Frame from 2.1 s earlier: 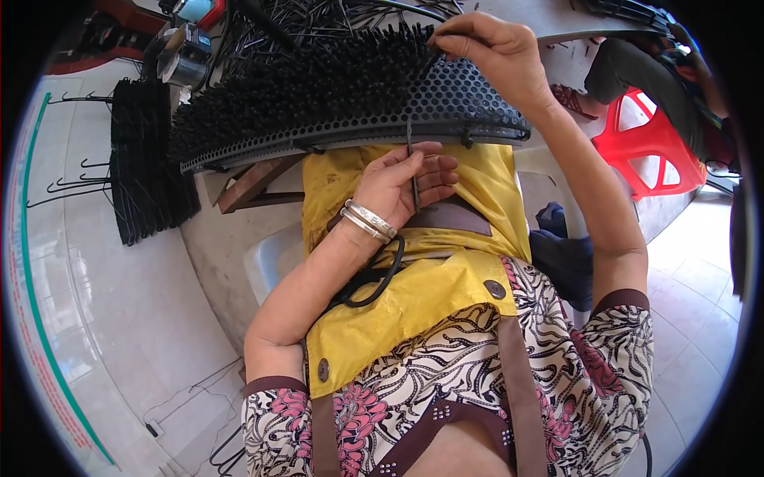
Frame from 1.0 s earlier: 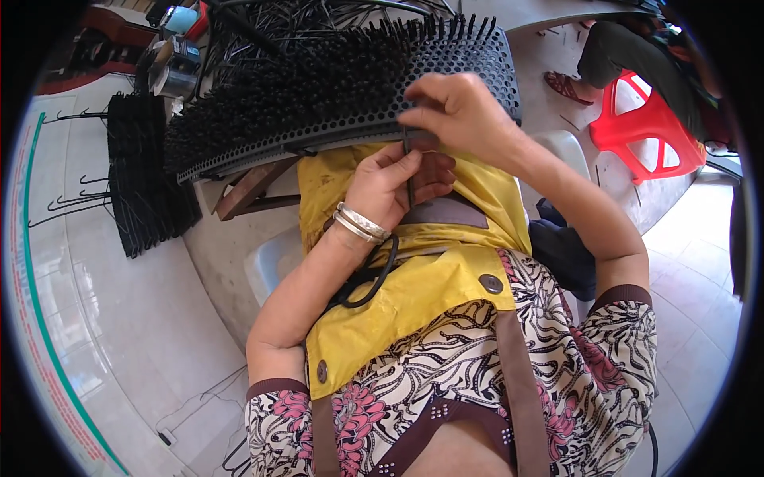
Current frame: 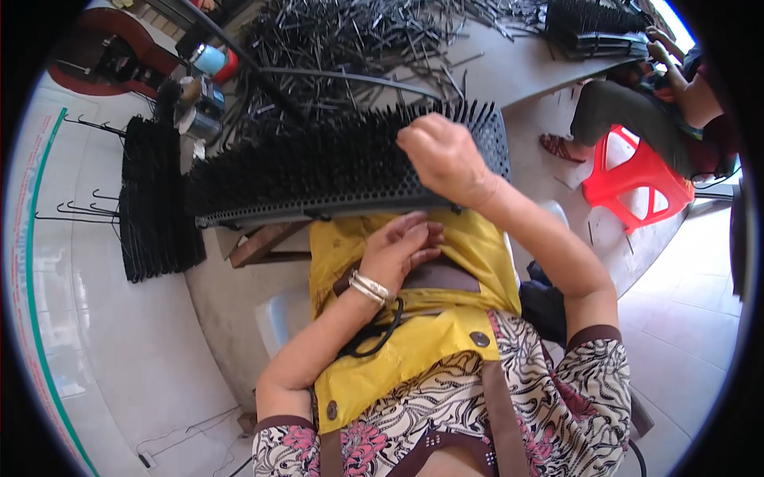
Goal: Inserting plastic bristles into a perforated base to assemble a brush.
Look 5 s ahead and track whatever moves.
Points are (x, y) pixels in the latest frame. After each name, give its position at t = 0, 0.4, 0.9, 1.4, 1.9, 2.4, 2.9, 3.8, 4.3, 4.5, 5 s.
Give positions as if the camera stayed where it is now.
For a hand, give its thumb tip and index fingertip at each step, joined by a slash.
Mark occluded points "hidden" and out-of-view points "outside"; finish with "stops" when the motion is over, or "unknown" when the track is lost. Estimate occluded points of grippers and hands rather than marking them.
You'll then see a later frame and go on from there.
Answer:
bundle of black plastic bristles: hidden hidden hidden hidden hidden hidden hidden (405, 36) (390, 26) outside (374, 10)
left hand: (421, 228)/(427, 215) (422, 231)/(426, 219) (423, 195)/(434, 190) (455, 45)/(450, 41) (452, 51)/(444, 23) (383, 50)/(357, 22) (369, 60)/(374, 41) (403, 56)/(398, 38) (392, 34)/(378, 20) (374, 2)/outside (383, 8)/(380, 8)
right hand: (411, 144)/(408, 138) (403, 156)/(399, 146) (452, 93)/(454, 84) (504, 74)/(503, 75) (512, 72)/(513, 69) (517, 75)/(518, 71) (510, 70)/(512, 68) (512, 71)/(514, 68) (476, 112)/(481, 74) (446, 96)/(448, 69) (409, 2)/(415, 32)

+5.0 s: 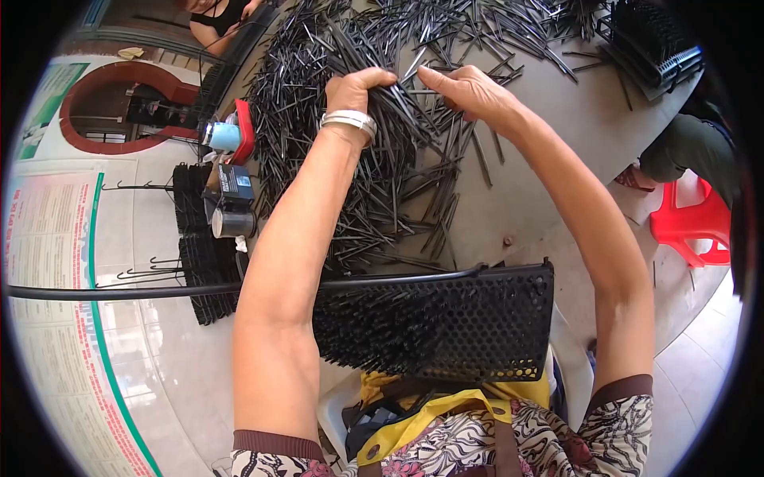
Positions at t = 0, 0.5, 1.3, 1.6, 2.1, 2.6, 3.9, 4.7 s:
bundle of black plastic bristles: (376, 81) (408, 81) (386, 90) (387, 91) (355, 88) (388, 127) (385, 398) (415, 395)
left hand: (386, 76)/(383, 73) (427, 83)/(421, 84) (379, 63)/(381, 66) (375, 58)/(381, 63) (350, 67)/(360, 66) (397, 97)/(423, 87) (398, 419)/(409, 382) (434, 406)/(437, 384)
right hand: (420, 65)/(441, 99) (431, 34)/(408, 55) (417, 150)/(420, 107) (419, 145)/(419, 132) (481, 114)/(492, 122) (481, 124)/(481, 102) (469, 342)/(459, 321) (421, 364)/(430, 353)

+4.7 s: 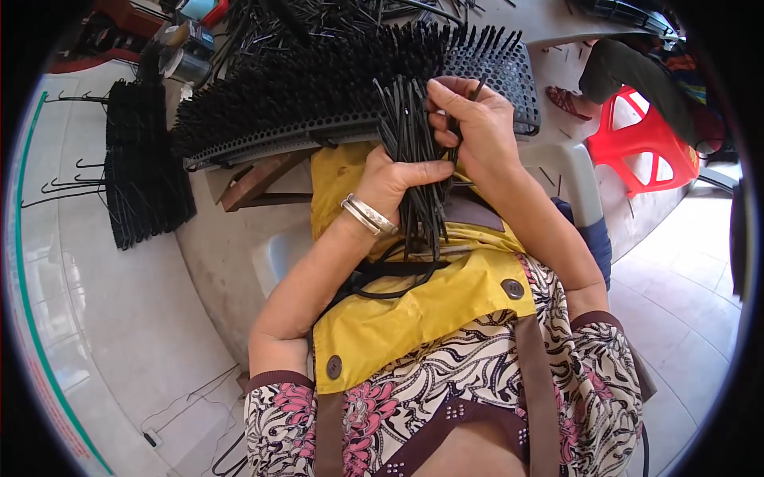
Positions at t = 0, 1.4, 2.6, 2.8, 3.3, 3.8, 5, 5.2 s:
bundle of black plastic bristles: (415, 161) (389, 158) (356, 147) (366, 146) (381, 150) (373, 133) (425, 159) (425, 161)
black plastic bristle: hidden (458, 167) (432, 142) (437, 136) (463, 105) (460, 32) hidden hidden
left hand: (446, 167)/(442, 141) (414, 170)/(415, 148) (368, 150)/(376, 123) (377, 148)/(380, 120) (397, 164)/(403, 138) (404, 148)/(394, 116) (445, 191)/(451, 153) (445, 192)/(451, 154)
right hand: (435, 82)/(437, 84) (491, 16)/(493, 6) (461, 94)/(462, 90) (467, 116)/(464, 125) (486, 73)/(476, 75) (466, 22)/(467, 4) (481, 15)/(483, 5) (457, 29)/(458, 17)

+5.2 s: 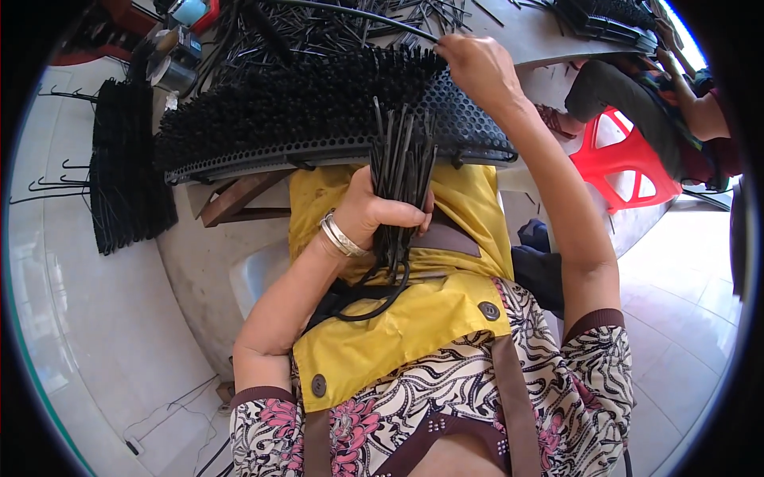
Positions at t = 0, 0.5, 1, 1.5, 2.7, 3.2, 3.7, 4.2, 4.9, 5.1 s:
bundle of black plastic bristles: (400, 188) (406, 191) (406, 193) (408, 193) (414, 193) (418, 194) (415, 196) (402, 197) (395, 200) (393, 199)
left hand: (418, 221)/(427, 182) (424, 225)/(427, 191) (428, 223)/(430, 202) (425, 227)/(433, 193) (430, 229)/(434, 196) (435, 230)/(436, 200) (432, 228)/(434, 196) (423, 225)/(425, 199) (415, 228)/(424, 181) (415, 225)/(417, 198)
right hand: (441, 51)/(444, 38) (443, 127)/(440, 118) (490, 40)/(491, 34) (446, 77)/(448, 68) (453, 66)/(457, 59) (467, 125)/(462, 127) (515, 44)/(515, 42) (463, 51)/(475, 48) (425, 153)/(418, 167) (433, 180)/(428, 194)

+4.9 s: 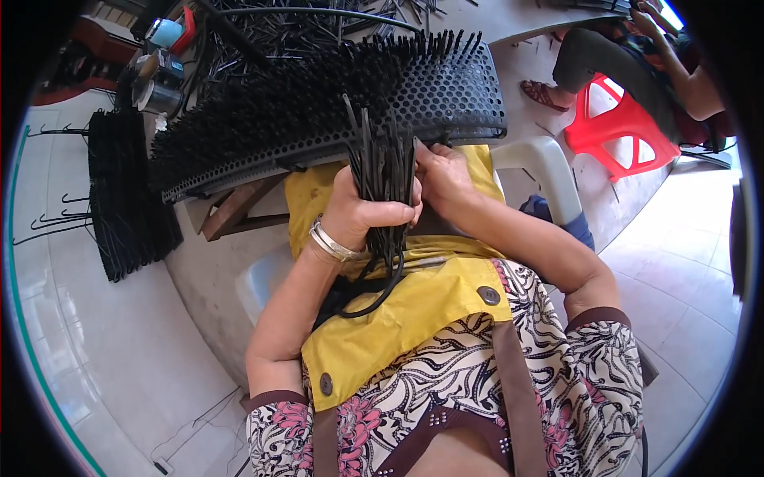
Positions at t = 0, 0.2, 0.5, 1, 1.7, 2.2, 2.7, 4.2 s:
bundle of black plastic bristles: (384, 191) (381, 190) (389, 167) (413, 173) (408, 171) (418, 176) (416, 178) (408, 178)
black plastic bristle: hidden (439, 162) (512, 74) (468, 43) hidden hidden hidden hidden
black plastic bristle: hidden hidden hidden hidden hidden (453, 147) (490, 53) hidden
left hand: (407, 217)/(411, 168) (407, 214)/(406, 186) (417, 191)/(416, 162) (433, 198)/(434, 171) (431, 193)/(432, 165) (436, 202)/(443, 174) (438, 207)/(441, 166) (433, 204)/(436, 167)
right hand: (411, 141)/(406, 156) (422, 167)/(419, 181) (495, 72)/(505, 48) (473, 31)/(479, 13) (437, 120)/(432, 114) (463, 114)/(456, 112) (527, 32)/(516, 28) (460, 27)/(472, 23)

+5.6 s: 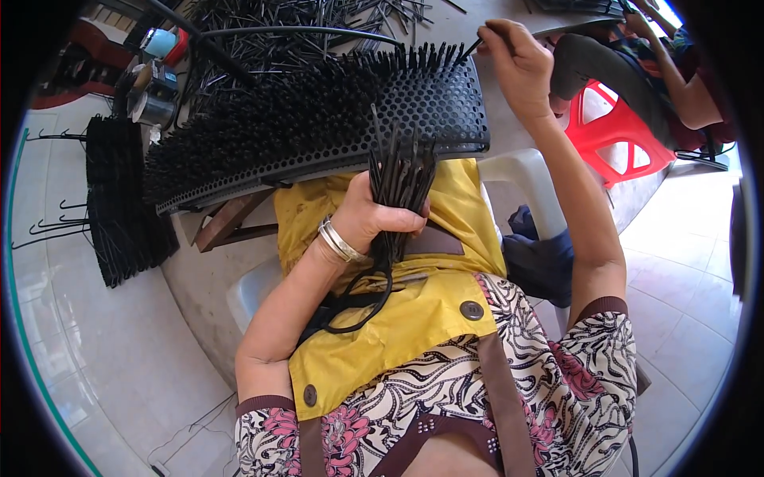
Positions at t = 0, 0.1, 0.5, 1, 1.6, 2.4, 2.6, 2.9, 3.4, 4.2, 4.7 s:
black plastic bristle: hidden hidden hidden hidden (437, 173) (481, 96) (471, 58) (462, 59) (461, 60) (458, 60) (453, 61)
left hand: (421, 225)/(420, 195) (420, 225)/(421, 194) (421, 221)/(421, 196) (421, 219)/(424, 191) (428, 213)/(423, 181) (415, 204)/(410, 191) stops
right hand: (482, 31)/(483, 24) (474, 34)/(476, 24) (450, 73)/(452, 63) (444, 136)/(439, 133) (443, 162)/(439, 153) (509, 69)/(500, 68) (494, 44)/(489, 34) (481, 49)/(474, 38) (477, 45)/(470, 36) (473, 48)/(465, 42) (467, 50)/(460, 49)

